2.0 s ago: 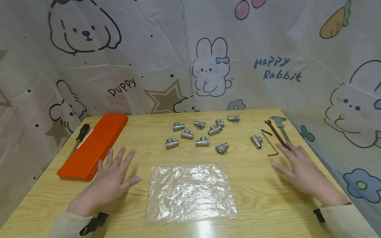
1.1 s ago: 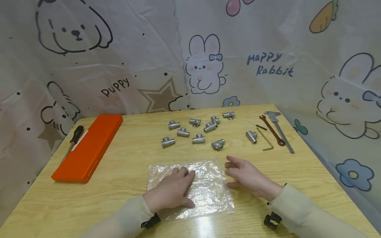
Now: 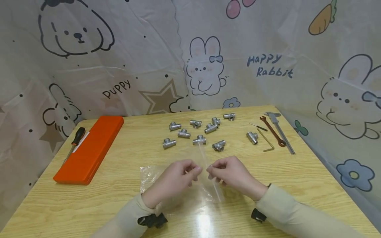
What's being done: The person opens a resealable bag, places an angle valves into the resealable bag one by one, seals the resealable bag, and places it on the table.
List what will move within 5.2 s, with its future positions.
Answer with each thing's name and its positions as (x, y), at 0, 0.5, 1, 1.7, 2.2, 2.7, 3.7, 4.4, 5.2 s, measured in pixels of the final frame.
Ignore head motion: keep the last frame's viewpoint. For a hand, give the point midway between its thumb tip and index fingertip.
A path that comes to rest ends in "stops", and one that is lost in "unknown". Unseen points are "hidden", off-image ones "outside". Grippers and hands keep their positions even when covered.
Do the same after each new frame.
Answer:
clear resealable plastic bag: (185, 188) (179, 185) (177, 184) (181, 183) (181, 184) (187, 178) (181, 175) (177, 173) (177, 174)
left hand: (201, 171) (194, 161) (190, 162) (191, 165) (190, 167) (182, 169) (156, 171) (168, 157) (166, 159)
right hand: (206, 170) (191, 161) (188, 163) (190, 167) (193, 170) (206, 163) (208, 161) (193, 164) (201, 161)

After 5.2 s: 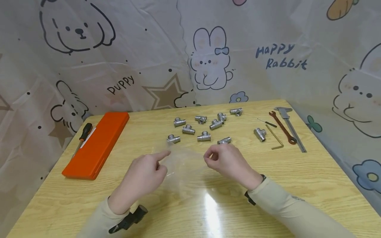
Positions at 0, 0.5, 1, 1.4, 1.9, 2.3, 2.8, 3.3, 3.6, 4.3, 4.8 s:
clear resealable plastic bag: (179, 173) (178, 173) (177, 175) (176, 173) (178, 177) (184, 179) (185, 179) (187, 177) (186, 177) (184, 169) (179, 167)
left hand: (168, 158) (171, 154) (167, 157) (165, 160) (173, 166) (190, 178) (197, 167) (190, 160) (179, 157) (178, 153) (177, 154)
right hand: (204, 159) (196, 160) (195, 159) (198, 158) (198, 158) (198, 158) (199, 158) (199, 157) (205, 157) (200, 164) (196, 165)

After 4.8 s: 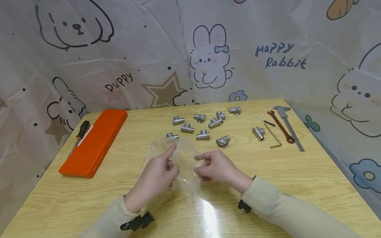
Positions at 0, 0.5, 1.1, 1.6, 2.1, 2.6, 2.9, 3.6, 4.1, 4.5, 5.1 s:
clear resealable plastic bag: (178, 165) (179, 157) (173, 178) (177, 170) (181, 176) (181, 174) (178, 174) (178, 180) (176, 185) (174, 183) (169, 175)
left hand: (176, 152) (164, 159) (160, 162) (175, 169) (187, 174) (186, 177) (183, 178) (188, 183) (188, 187) (186, 184) (184, 169)
right hand: (195, 164) (202, 152) (198, 165) (199, 169) (203, 174) (204, 172) (209, 164) (219, 156) (223, 153) (227, 148) (223, 142)

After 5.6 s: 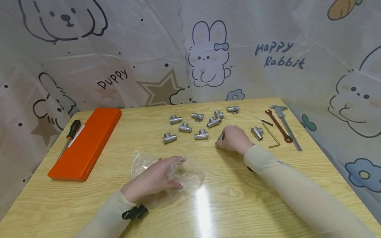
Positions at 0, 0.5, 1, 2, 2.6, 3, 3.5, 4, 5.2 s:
silver angle valve: (221, 138) (213, 148) (190, 169) (186, 177) (187, 177) (187, 177) (187, 177) (187, 177) hidden
silver angle valve: (201, 136) (201, 136) (201, 136) (201, 136) (201, 136) (194, 138) (203, 138) (211, 138) (181, 176)
right hand: (219, 143) (211, 148) (188, 169) (191, 167) (200, 139) (196, 137) (195, 136) (211, 144) (180, 178)

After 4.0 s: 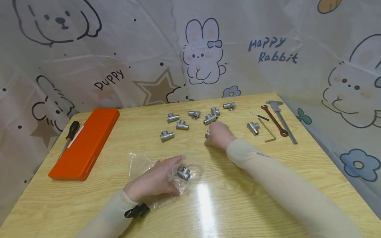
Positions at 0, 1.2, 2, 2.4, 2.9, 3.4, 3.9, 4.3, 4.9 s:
silver angle valve: (208, 134) (178, 173) hidden hidden hidden hidden hidden hidden hidden
silver angle valve: (254, 128) (254, 128) (254, 128) (245, 130) (232, 132) (206, 160) (187, 170) (178, 171) hidden
right hand: (207, 140) (177, 174) (247, 129) (250, 128) (230, 135) (206, 161) (188, 171) (179, 172) (191, 164)

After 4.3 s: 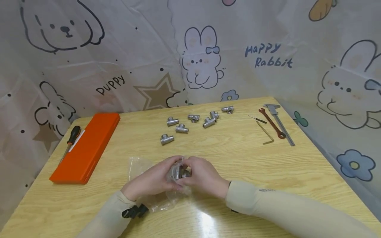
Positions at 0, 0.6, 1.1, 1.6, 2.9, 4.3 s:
silver angle valve: (182, 129) (182, 129) (182, 129) hidden (196, 133) hidden
right hand: (179, 174) (191, 165) (195, 132) (180, 133) (197, 137) (190, 166)

